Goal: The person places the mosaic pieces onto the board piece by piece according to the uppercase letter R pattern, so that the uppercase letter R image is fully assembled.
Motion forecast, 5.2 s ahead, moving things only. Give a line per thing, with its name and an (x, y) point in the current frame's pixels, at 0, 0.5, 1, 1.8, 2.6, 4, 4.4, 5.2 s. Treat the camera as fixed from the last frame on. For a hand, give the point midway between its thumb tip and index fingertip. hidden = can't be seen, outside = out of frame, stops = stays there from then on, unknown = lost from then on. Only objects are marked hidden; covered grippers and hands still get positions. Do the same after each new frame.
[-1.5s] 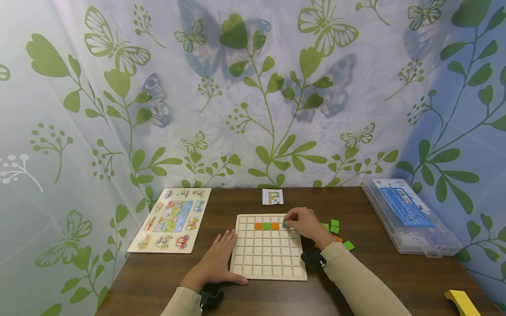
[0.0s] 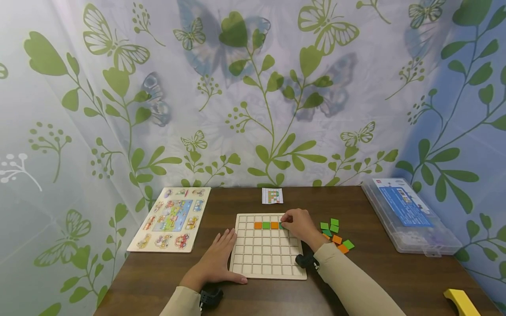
right hand: (285, 225) (285, 223) (290, 221) (327, 214) (340, 218) (341, 224) stops

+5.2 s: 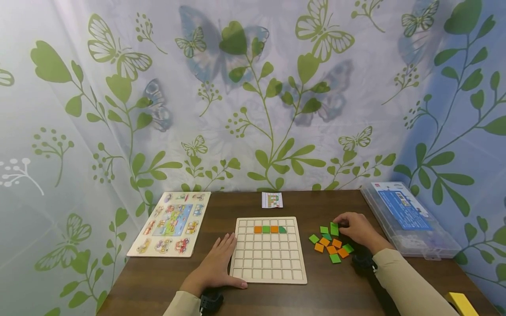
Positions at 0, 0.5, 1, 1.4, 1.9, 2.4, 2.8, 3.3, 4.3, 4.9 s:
light green square tile: (334, 226) (334, 225) (334, 225) (333, 225) (326, 225) (306, 228) (288, 235) (282, 236) stops
right hand: (342, 228) (339, 228) (340, 228) (339, 228) (332, 227) (310, 231) (292, 236) (287, 240) (302, 232) (323, 231)

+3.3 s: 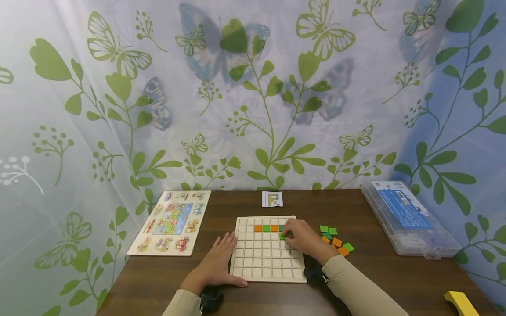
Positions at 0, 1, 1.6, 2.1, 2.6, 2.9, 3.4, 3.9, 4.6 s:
right hand: (287, 239) (302, 231) (323, 230) (330, 230) (330, 233) (330, 233) (328, 235) (330, 237) (332, 239)

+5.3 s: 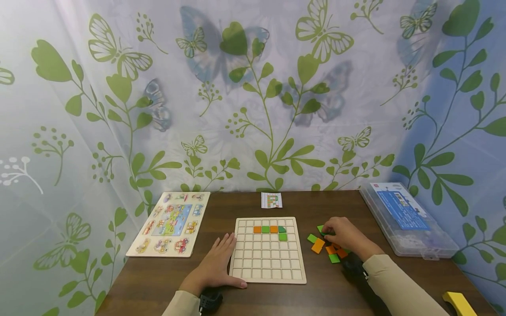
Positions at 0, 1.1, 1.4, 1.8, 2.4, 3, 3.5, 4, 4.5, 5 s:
dark green quarter-circle tile: (324, 234) (324, 233) (324, 233) (320, 232) (304, 235) (290, 239) (284, 244) stops
right hand: (328, 238) (328, 232) (328, 233) (325, 233) (307, 234) (291, 238) (287, 241) stops

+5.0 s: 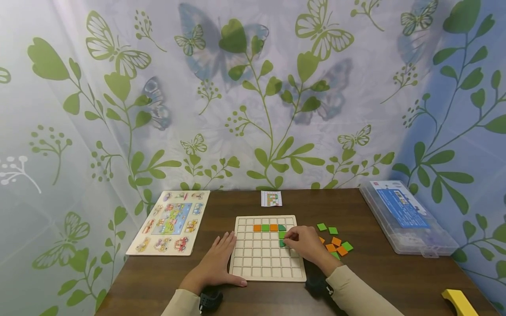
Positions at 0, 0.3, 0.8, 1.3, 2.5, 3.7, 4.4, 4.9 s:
right hand: (287, 242) (288, 241) (296, 238) (325, 238) (340, 249) (340, 256) stops

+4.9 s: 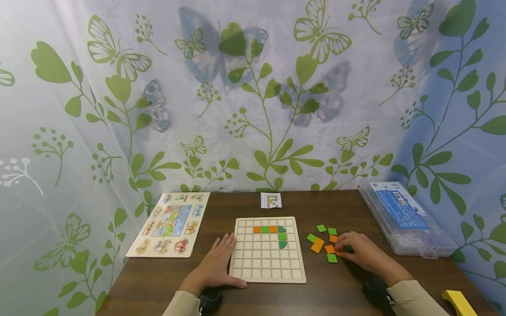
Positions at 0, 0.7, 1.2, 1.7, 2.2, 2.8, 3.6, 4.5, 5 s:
orange square tile: (338, 252) (334, 247) (327, 244) (310, 241) (282, 242) (273, 245) stops
right hand: (341, 255) (338, 248) (331, 246) (314, 244) (284, 247) (275, 249) (277, 248) (331, 247) (333, 249)

